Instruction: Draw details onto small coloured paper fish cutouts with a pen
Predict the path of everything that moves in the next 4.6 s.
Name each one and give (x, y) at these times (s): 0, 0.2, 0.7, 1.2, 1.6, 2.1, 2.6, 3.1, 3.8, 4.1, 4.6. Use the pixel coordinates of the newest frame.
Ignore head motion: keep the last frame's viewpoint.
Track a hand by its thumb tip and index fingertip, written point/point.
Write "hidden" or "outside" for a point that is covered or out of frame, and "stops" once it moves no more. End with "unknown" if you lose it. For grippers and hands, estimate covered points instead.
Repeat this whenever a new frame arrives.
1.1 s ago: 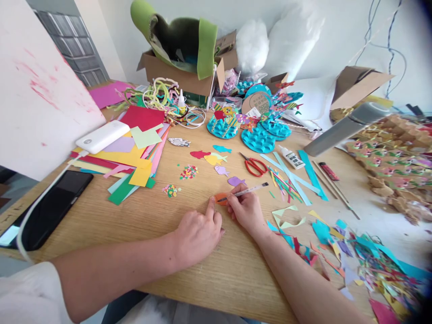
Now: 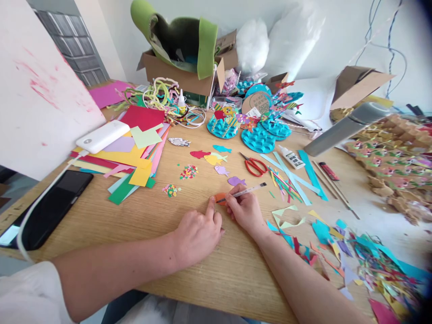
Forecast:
left hand: (220, 230)/(213, 218) (221, 230)/(213, 218) (221, 229)/(219, 205) stops

